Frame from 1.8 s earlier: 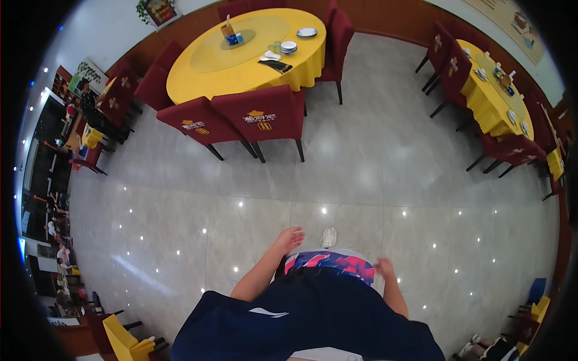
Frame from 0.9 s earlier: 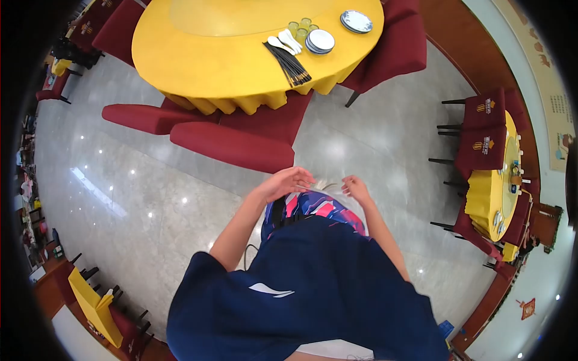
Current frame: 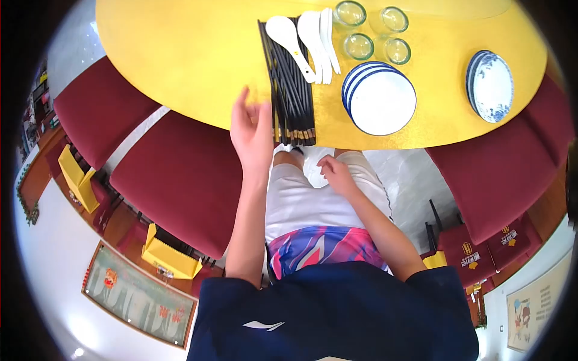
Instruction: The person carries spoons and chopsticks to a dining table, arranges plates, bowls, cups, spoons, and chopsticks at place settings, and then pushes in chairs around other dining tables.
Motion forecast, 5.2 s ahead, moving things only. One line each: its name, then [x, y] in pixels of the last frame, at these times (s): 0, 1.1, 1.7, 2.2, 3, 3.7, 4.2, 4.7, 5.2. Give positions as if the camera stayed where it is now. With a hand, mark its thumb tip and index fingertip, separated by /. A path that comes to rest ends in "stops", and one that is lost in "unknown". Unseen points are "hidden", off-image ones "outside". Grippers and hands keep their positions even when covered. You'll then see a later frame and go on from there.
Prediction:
stack of white ceramic spoons: [293, 41] [322, 41] [340, 40] [310, 38] [314, 35] [272, 67] [298, 172] [237, 270] [260, 306]
left hand: [264, 105]/[249, 93] [323, 45]/[309, 24] [331, 42]/[315, 22] [312, 41]/[297, 21] [320, 34]/[312, 18] [267, 45]/[264, 31] [298, 154]/[297, 140] [210, 258]/[211, 247] [236, 302]/[238, 296]
right hand: [323, 166]/[320, 167] [348, 162]/[348, 162] [343, 158]/[342, 157] [332, 158]/[332, 156] [328, 160]/[328, 157] [328, 162]/[325, 166] [330, 195]/[312, 191] [246, 287]/[247, 278] [272, 312]/[282, 313]

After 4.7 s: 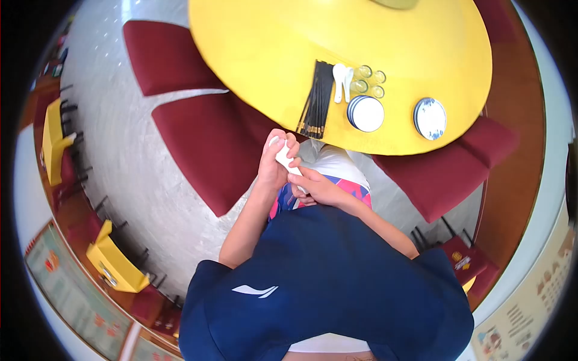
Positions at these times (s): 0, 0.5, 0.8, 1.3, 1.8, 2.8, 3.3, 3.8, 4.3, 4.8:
stack of white ceramic spoons: [288, 162] [262, 257] [239, 286] [217, 325] [164, 308] [122, 300] [111, 291] [109, 285] stops
left hand: [282, 141]/[284, 136] [249, 229]/[252, 224] [228, 266]/[231, 264] [212, 314]/[214, 313] [168, 299]/[169, 297] [122, 295]/[122, 294] [116, 288]/[116, 287] [113, 283]/[114, 282] [112, 279]/[114, 278] [112, 277]/[115, 281]
right hand: [290, 177]/[286, 179] [281, 242]/[289, 247] [258, 271]/[265, 268] [225, 314]/[223, 307] [169, 303]/[171, 296] [126, 293]/[126, 289] [113, 287]/[114, 284] [112, 281]/[112, 277] [114, 281]/[115, 279] [114, 276]/[116, 275]

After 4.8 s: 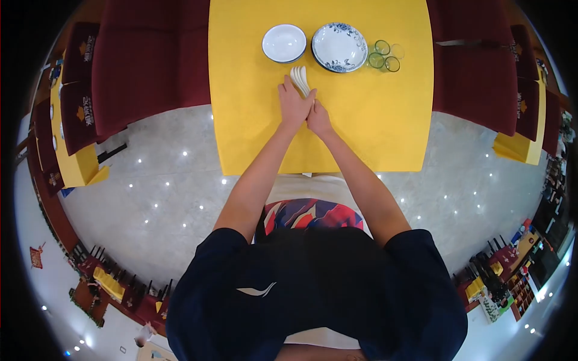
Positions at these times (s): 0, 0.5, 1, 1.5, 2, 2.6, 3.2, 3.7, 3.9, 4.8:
stack of white ceramic spoons: [301, 82] [314, 67] [321, 71] [315, 77] hidden hidden hidden hidden hidden hidden
left hand: [312, 92]/[286, 75] [319, 79]/[310, 70] [322, 70]/[306, 64] [321, 161]/[317, 159] [335, 272]/[328, 271] [344, 301]/[340, 300] [344, 323]/[343, 322] [330, 337]/[330, 335] [325, 346]/[325, 344] [327, 349]/[326, 348]
right hand: [307, 100]/[306, 109] [313, 91]/[319, 95] [358, 206]/[363, 209] [286, 275]/[284, 276] [270, 283]/[269, 281] [286, 308]/[285, 305] [288, 311]/[288, 309] [288, 321]/[288, 320] [293, 336]/[293, 334] [330, 347]/[328, 346]

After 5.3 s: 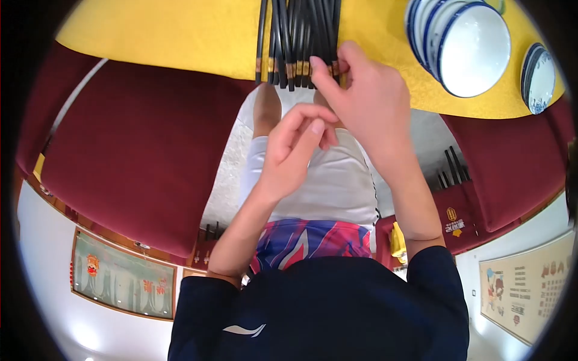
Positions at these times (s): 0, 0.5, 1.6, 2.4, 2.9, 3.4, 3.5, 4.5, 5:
bundle of black chopsticks: [312, 32] [343, 44] [196, 100] [221, 105] [202, 101] [204, 104] [197, 101] [208, 83] [225, 67]
left hand: [318, 123]/[332, 118] [299, 106]/[315, 100] [186, 96]/[209, 59] [213, 93]/[240, 52] [201, 100]/[210, 64] [197, 90]/[211, 60] [195, 90]/[209, 60] [235, 82]/[237, 70] [247, 58]/[248, 45]
right hand: [320, 65]/[348, 75] [340, 74]/[362, 89] [296, 58]/[321, 68] [289, 111]/[310, 120] [257, 90]/[281, 91] [254, 53]/[272, 51] [256, 62]/[274, 61] [283, 103]/[302, 54] [279, 116]/[300, 54]

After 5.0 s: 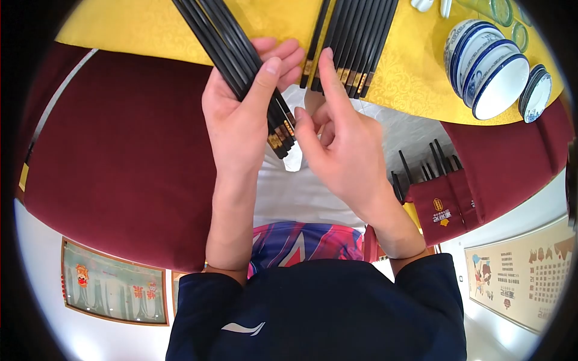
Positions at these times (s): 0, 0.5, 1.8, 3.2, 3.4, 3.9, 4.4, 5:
bundle of black chopsticks: [239, 63] [248, 46] [370, 316] outside [463, 353] [463, 351] [466, 350] outside
left hand: [272, 56]/[268, 40] [285, 43]/[282, 27] [351, 330]/[382, 300] outside/[457, 345] [444, 353]/[456, 338] [444, 349]/[453, 338] [446, 346]/[447, 339] [317, 359]/[329, 344]
right hand: [302, 123]/[330, 56] [304, 102]/[319, 55] [371, 342]/[331, 316] outside [480, 356]/[477, 357] [480, 355]/[481, 354] [491, 354]/[487, 356] outside

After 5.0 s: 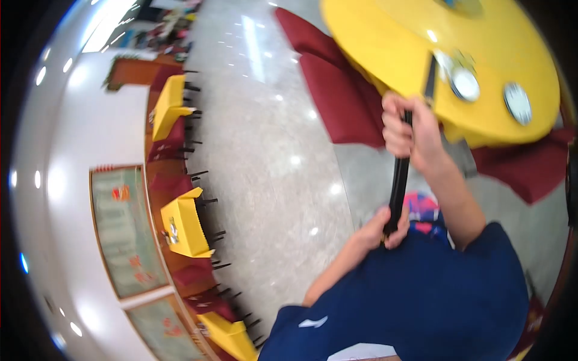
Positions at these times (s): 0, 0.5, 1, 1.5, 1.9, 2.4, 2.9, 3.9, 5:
bundle of black chopsticks: [401, 171] [251, 274] [201, 250] [188, 244] [173, 255] [167, 239] [162, 235] [172, 230] [176, 232]
left hand: [381, 209]/[395, 227] [284, 263]/[290, 264] [223, 254]/[230, 256] [209, 243]/[212, 249] [185, 254]/[187, 254] [177, 244]/[179, 243] [168, 240]/[168, 237] [176, 244]/[178, 244] [188, 274]/[190, 274]
right hand: [398, 96]/[397, 115] [221, 256]/[229, 262] [189, 229]/[191, 231] [180, 233]/[183, 233] [165, 243]/[168, 243] [163, 226]/[165, 228] [165, 237]/[168, 237] [175, 230]/[178, 229] [183, 239]/[185, 236]

